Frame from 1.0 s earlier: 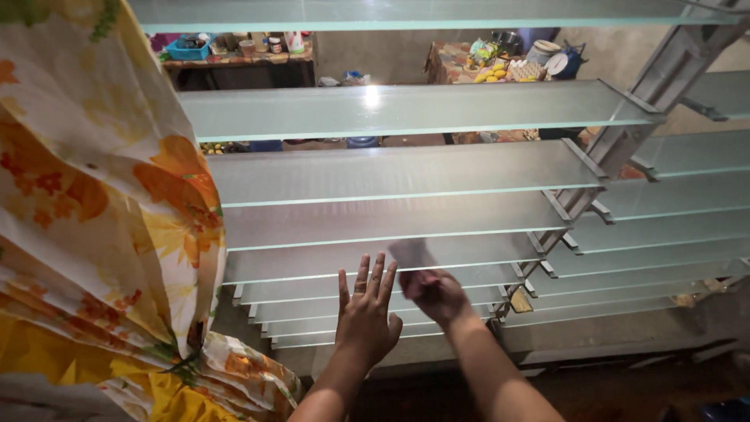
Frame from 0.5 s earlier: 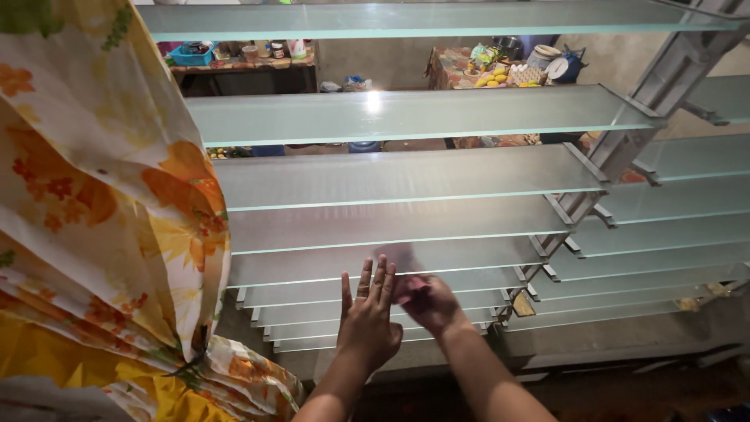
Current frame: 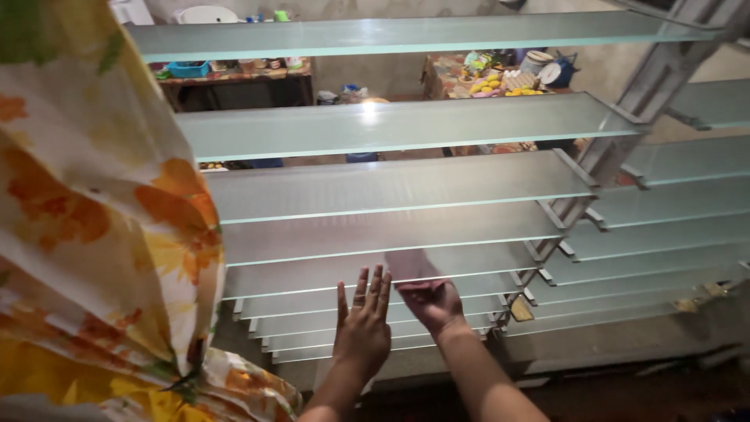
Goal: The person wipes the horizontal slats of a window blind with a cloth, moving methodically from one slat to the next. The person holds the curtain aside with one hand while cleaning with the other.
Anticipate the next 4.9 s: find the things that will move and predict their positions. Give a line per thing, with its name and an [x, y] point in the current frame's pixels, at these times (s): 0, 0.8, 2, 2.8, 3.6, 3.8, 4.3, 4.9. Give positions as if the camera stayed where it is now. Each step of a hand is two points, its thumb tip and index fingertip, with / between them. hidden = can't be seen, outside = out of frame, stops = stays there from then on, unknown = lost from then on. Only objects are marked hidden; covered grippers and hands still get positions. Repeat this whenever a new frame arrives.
pink cleaning cloth: [412, 274] [514, 268] [512, 276] [507, 255] [483, 258] [453, 276] [468, 269] [552, 324]
left hand: [379, 322]/[384, 274] [422, 344]/[421, 294] [426, 348]/[424, 292] stops
right hand: [430, 266]/[415, 252] [502, 281]/[498, 268] [519, 296]/[506, 279] [502, 261]/[504, 257] [481, 272]/[475, 262] [460, 288]/[448, 283] [463, 292]/[458, 273] [568, 323]/[562, 314]

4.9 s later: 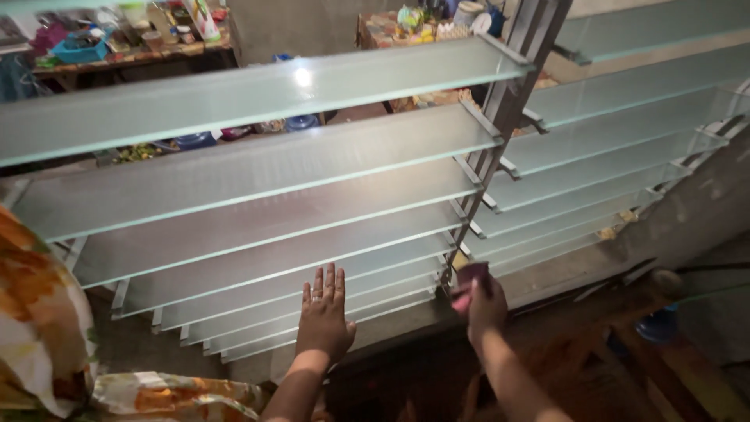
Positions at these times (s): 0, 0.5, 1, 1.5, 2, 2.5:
pink cleaning cloth: [466, 286] [444, 275] [445, 277] [469, 280] [467, 284] [476, 285]
left hand: [347, 324]/[339, 272] [349, 326]/[342, 274] [355, 327]/[347, 277] [362, 329]/[354, 278] [365, 328]/[356, 278] [358, 331]/[351, 281]
right hand: [479, 283]/[475, 275] [463, 257]/[456, 255] [464, 258]/[463, 257] [475, 265]/[474, 258] [479, 267]/[470, 259] [476, 263]/[468, 263]

